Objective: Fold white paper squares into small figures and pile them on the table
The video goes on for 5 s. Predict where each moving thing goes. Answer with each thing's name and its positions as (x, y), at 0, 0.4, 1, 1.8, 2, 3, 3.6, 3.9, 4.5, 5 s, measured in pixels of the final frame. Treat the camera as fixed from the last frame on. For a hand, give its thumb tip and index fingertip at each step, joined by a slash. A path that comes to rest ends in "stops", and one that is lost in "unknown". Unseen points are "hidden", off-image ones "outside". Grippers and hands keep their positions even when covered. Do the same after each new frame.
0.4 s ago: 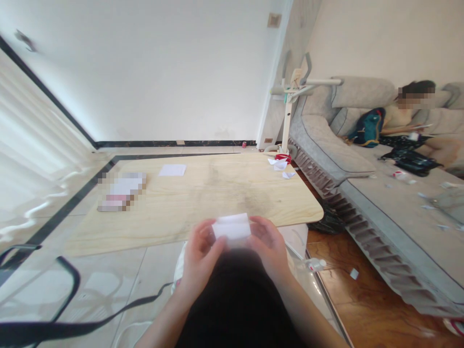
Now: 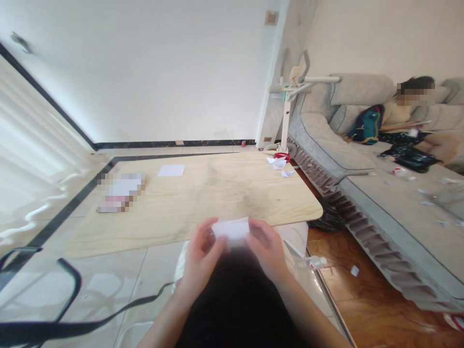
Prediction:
white paper square: (232, 232) (232, 236) (236, 254) (238, 260) (238, 260) (243, 251) (245, 249) (243, 255) (242, 262) (237, 273)
left hand: (224, 236)/(217, 221) (228, 241)/(223, 226) (231, 247)/(237, 235) (234, 249)/(240, 238) (234, 250)/(240, 239) (238, 252)/(242, 234) (239, 251)/(245, 233) (236, 251)/(242, 233) (238, 254)/(245, 238) (238, 246)/(240, 251)
right hand: (246, 234)/(244, 224) (244, 232)/(242, 233) (241, 239)/(234, 244) (243, 239)/(243, 252) (244, 239)/(243, 252) (252, 231)/(251, 245) (254, 230)/(253, 243) (249, 236)/(249, 249) (246, 239)/(246, 254) (242, 246)/(246, 262)

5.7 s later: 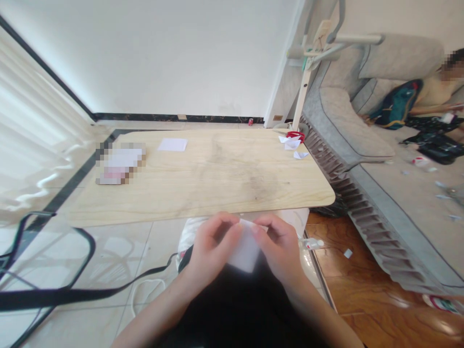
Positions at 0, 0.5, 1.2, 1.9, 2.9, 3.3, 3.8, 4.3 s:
white paper square: (245, 247) (247, 255) (255, 264) (247, 254) (242, 241) (242, 239) (240, 236) (233, 233)
left hand: (240, 225)/(241, 229) (243, 229)/(242, 232) (245, 241)/(246, 235) (242, 227)/(242, 231) (236, 224)/(236, 233) (235, 222)/(236, 230) (228, 218)/(230, 226) (223, 218)/(224, 224)
right hand: (252, 226)/(252, 233) (250, 230)/(251, 233) (253, 235)/(251, 234) (247, 230)/(249, 235) (247, 223)/(248, 224) (249, 221)/(249, 219) (255, 214)/(252, 206) (264, 210)/(263, 208)

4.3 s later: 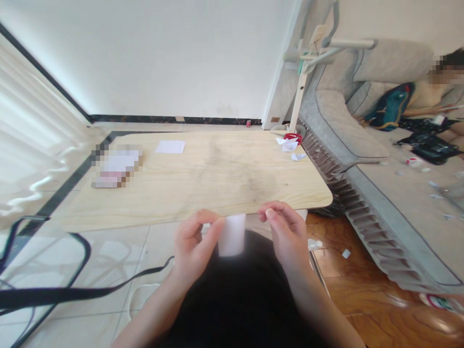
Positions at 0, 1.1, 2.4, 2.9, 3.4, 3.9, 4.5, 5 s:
white paper square: (231, 236) (242, 242) (242, 230) (249, 244) stops
left hand: (221, 221)/(222, 227) (236, 224)/(235, 231) (229, 224)/(233, 237) (234, 226)/(236, 239) stops
right hand: (263, 213)/(261, 211) (250, 221)/(254, 225) (243, 240)/(242, 216) (252, 229)/(253, 235) stops

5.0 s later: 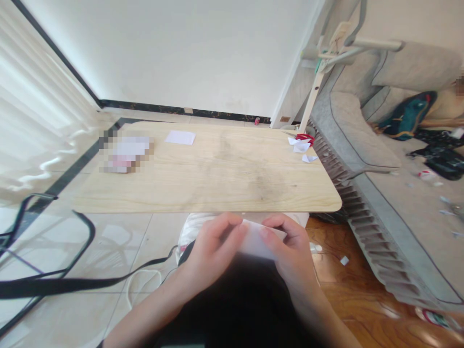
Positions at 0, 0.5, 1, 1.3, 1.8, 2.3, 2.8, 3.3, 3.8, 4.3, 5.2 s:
white paper square: (258, 240) (259, 239) (258, 239) (258, 239) (258, 237) (262, 231) (262, 228) (265, 229) (276, 221) (272, 225) (265, 246)
left hand: (242, 224)/(245, 235) (244, 223)/(246, 233) (244, 222)/(247, 232) (244, 223)/(246, 232) (243, 222)/(246, 232) (247, 224)/(245, 238) (245, 223)/(241, 235) (245, 232)/(238, 247) (238, 228)/(233, 249) (259, 233)/(254, 249) (246, 243)/(234, 258)
right hand: (260, 229)/(261, 232) (261, 227)/(260, 230) (260, 228)/(258, 230) (260, 227)/(257, 229) (259, 227)/(257, 229) (264, 222)/(263, 224) (266, 218)/(265, 220) (268, 219)/(267, 220) (280, 213)/(281, 215) (277, 215)/(279, 218) (260, 233)/(255, 225)

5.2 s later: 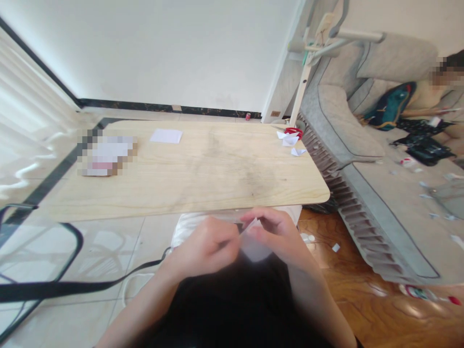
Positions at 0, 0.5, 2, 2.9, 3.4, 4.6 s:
white paper square: (254, 242) (253, 241) (247, 223) (237, 208) (239, 215) (240, 217)
left hand: (236, 240)/(224, 256) (237, 231)/(227, 249) (241, 211)/(240, 215) (225, 204)/(225, 208) (225, 204)/(225, 215) (229, 207)/(228, 220)
right hand: (249, 229)/(244, 221) (249, 222)/(248, 225) (247, 215)/(247, 205) (255, 208)/(253, 207) stops

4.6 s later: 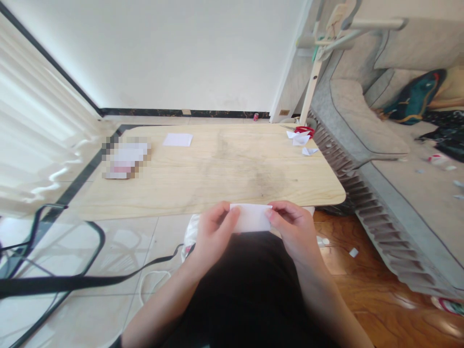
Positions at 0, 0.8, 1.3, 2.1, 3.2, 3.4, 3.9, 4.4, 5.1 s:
white paper square: (251, 218) (250, 214) (256, 214) (248, 201) (245, 202) (257, 219) (250, 210) (249, 219) (251, 222)
left hand: (240, 208)/(238, 222) (239, 208)/(240, 215) (255, 223)/(251, 239) (255, 219)/(253, 235) (257, 216)/(249, 240) (262, 232)/(262, 244) (260, 225)/(259, 240) (245, 210)/(248, 219) (248, 213)/(252, 219)
right hand: (265, 211)/(265, 210) (263, 210)/(259, 214) (263, 209)/(264, 206) (251, 211)/(253, 217) (251, 211)/(256, 219) (274, 191)/(276, 197) (259, 210)/(260, 221) (257, 212)/(258, 222) (256, 211)/(263, 225)

